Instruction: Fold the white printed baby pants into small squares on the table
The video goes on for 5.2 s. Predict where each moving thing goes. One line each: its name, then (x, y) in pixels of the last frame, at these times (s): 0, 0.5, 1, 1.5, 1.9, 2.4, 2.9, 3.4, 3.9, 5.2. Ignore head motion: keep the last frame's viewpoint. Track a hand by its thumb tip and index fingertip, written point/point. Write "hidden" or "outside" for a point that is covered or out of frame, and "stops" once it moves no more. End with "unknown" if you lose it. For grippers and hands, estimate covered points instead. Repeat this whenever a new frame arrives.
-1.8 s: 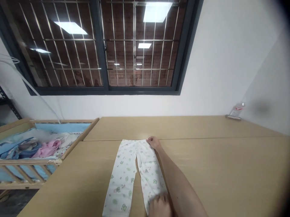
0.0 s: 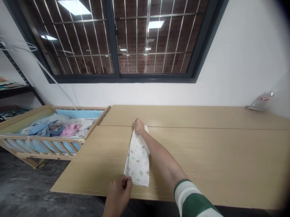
white printed baby pants: (138, 157) (137, 157) (138, 152) (138, 154) (137, 155) (137, 155) (138, 154) (140, 158) (143, 169) (142, 144)
left hand: (130, 176)/(127, 188) (122, 179)/(121, 190) (139, 194)/(136, 179) (136, 195)/(137, 180) (137, 195)/(137, 181) (137, 194)/(138, 180) (127, 186)/(130, 175) (131, 196)/(136, 185) (127, 201)/(139, 199) (137, 133)/(136, 131)
right hand: (136, 125)/(135, 122) (134, 125)/(135, 123) (123, 173)/(115, 162) (130, 169)/(122, 158) (134, 139)/(131, 133) (136, 134)/(132, 128) (141, 173)/(138, 171) (148, 206)/(144, 184) (159, 201)/(150, 200) (147, 134)/(147, 131)

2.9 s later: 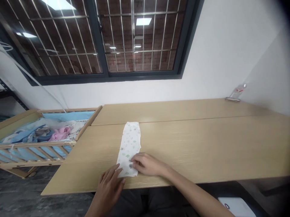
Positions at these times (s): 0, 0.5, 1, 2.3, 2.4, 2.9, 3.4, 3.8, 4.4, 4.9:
white printed baby pants: (130, 149) (132, 153) (135, 161) (135, 140) stops
left hand: (121, 179)/(123, 169) (125, 187)/(129, 177) (120, 192)/(131, 188) (128, 129)/(128, 128) (131, 138)/(130, 136) (141, 161)/(136, 154) (141, 160)/(137, 151) (141, 160)/(137, 151) (131, 156)/(133, 153) (127, 153)/(130, 153)
right hand: (133, 165)/(130, 164) (140, 193)/(136, 175) (149, 187)/(141, 187) (139, 130)/(139, 127) (139, 129)/(140, 125) (125, 156)/(117, 151) (128, 144)/(124, 137) (129, 134)/(127, 127) (138, 152)/(136, 143) (143, 146)/(143, 147)

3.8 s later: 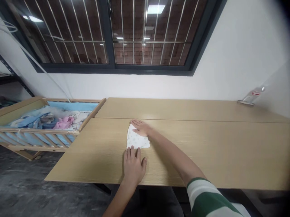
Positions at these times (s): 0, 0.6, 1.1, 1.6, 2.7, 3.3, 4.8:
white printed baby pants: (138, 136) (137, 136) (138, 135) (142, 134) (141, 132) (140, 132) (144, 135)
left hand: (143, 156)/(139, 147) (133, 152)/(135, 149) (129, 148)/(132, 149) (133, 130)/(135, 129) (140, 130)/(139, 121) (141, 134)/(137, 125) (139, 133)/(137, 128)
right hand: (132, 130)/(130, 122) (141, 149)/(139, 139) (146, 143)/(146, 144) (148, 131)/(148, 134) (144, 128)/(143, 121) (142, 132)/(143, 125) (148, 125)/(154, 122)

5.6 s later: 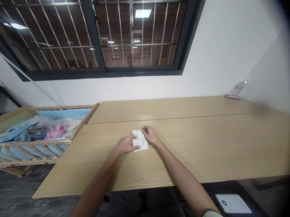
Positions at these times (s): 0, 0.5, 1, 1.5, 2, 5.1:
white printed baby pants: (140, 140) (139, 139) (139, 137) (139, 139) (139, 139) (83, 214)
left hand: (139, 147)/(136, 139) (137, 139)/(135, 139) (148, 155)/(142, 147) (147, 153)/(141, 145) (147, 154)/(141, 145) unknown
right hand: (142, 130)/(142, 130) (143, 126)/(143, 125) (135, 150)/(127, 142) (135, 138)/(131, 133) (134, 132)/(131, 127) (97, 213)/(97, 205)

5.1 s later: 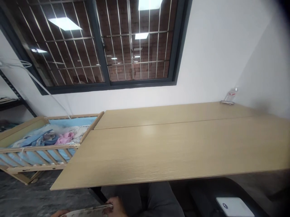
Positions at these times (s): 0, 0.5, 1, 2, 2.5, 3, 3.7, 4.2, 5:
white printed baby pants: (88, 213) (72, 215) (110, 180) (140, 164) (141, 161) (140, 154) (140, 151) (139, 150) (134, 150)
right hand: (101, 212)/(101, 206) (99, 213)/(93, 207) (133, 154)/(130, 150) (152, 141)/(149, 141) (150, 138)/(147, 136) (148, 132)/(145, 130) (148, 130)/(145, 128) (147, 125)/(147, 126) (142, 122)/(143, 121)

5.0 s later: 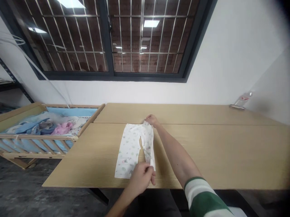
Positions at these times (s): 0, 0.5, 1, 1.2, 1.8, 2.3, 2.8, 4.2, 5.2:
white printed baby pants: (136, 149) (130, 152) (128, 153) (128, 153) (128, 149) (127, 152) (128, 152) (131, 159) (133, 142)
left hand: (153, 167)/(155, 176) (123, 170)/(123, 181) (118, 171)/(116, 184) (113, 171)/(110, 181) (130, 187)/(128, 176) (127, 187)/(130, 172) (127, 187)/(130, 173) (117, 194)/(126, 191) (128, 128)/(130, 130)
right hand: (145, 120)/(147, 119) (130, 122)/(131, 119) (125, 123)/(128, 122) (126, 123)/(127, 122) (115, 179)/(105, 170) (122, 151)/(117, 143) (126, 132)/(125, 126) (142, 195)/(131, 189) (139, 130)/(137, 130)

